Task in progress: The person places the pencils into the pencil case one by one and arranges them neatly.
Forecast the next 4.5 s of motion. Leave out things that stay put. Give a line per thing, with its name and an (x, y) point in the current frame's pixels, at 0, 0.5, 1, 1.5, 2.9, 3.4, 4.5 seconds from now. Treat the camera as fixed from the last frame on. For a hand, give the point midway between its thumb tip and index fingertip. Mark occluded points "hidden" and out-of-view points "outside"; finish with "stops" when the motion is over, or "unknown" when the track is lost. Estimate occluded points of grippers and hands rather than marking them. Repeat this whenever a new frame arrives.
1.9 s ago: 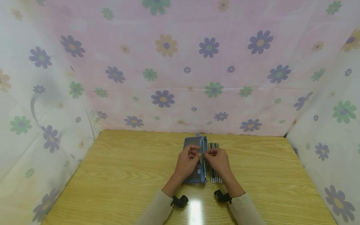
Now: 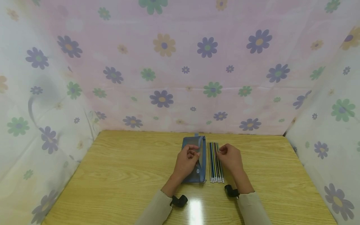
blue striped pencil: (220, 162) (220, 162) (220, 162) (223, 162) (225, 163) (224, 161) (214, 156)
right hand: (216, 153) (218, 156) (217, 157) (218, 160) (220, 161) (218, 160) (210, 153)

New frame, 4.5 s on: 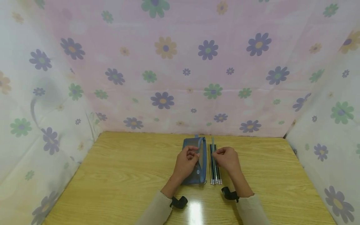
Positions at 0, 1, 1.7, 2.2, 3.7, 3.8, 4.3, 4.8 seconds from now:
blue striped pencil: (214, 157) (208, 160) (205, 160) hidden hidden hidden hidden hidden
right hand: (211, 155) (204, 155) (202, 154) (202, 153) (214, 154) (215, 154) (216, 157) (216, 159)

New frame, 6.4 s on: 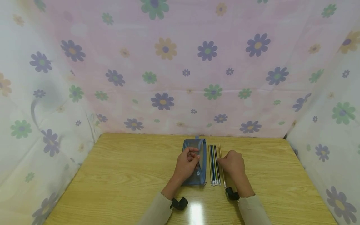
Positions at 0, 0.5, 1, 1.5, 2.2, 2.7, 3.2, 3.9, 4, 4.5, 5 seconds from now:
yellow striped pencil: (222, 166) (222, 164) (220, 164) (217, 163) (212, 161) (209, 161) (205, 162) hidden hidden hidden hidden
right hand: (218, 163) (216, 163) (214, 163) (210, 162) (208, 159) (204, 158) (203, 157) (202, 157) (202, 157) (204, 155) (208, 155)

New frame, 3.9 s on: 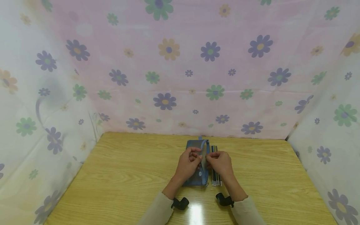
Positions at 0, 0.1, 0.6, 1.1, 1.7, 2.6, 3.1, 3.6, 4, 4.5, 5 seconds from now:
right hand: (203, 157) (203, 157) (205, 155) (209, 155) (214, 155) (216, 160) (216, 163) (219, 165) (219, 165) (217, 166) (214, 164)

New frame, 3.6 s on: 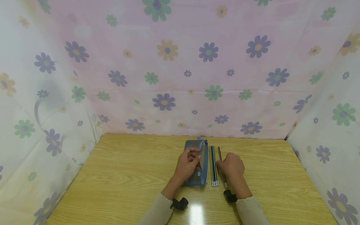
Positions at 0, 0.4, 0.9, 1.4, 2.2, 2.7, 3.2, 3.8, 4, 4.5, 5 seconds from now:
black striped pencil: (222, 166) (223, 166) (222, 165) (218, 163) (212, 160) (210, 161) (206, 161) (204, 161) hidden hidden hidden
right hand: (218, 165) (219, 165) (216, 166) (214, 164) (208, 160) (206, 159) (203, 158) (201, 157) (201, 157) (204, 156) (209, 155)

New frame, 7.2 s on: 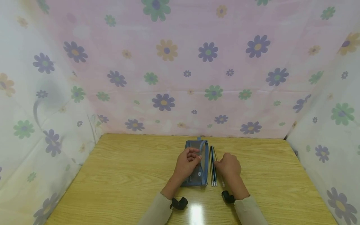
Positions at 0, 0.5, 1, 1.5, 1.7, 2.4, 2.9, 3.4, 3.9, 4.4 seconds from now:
yellow striped pencil: (218, 166) (219, 166) (220, 167) (219, 166) (218, 164) (214, 163) (211, 163) (209, 163) (206, 163) (204, 163)
right hand: (215, 165) (215, 165) (215, 165) (214, 166) (213, 166) (210, 163) (207, 162) (205, 160) stops

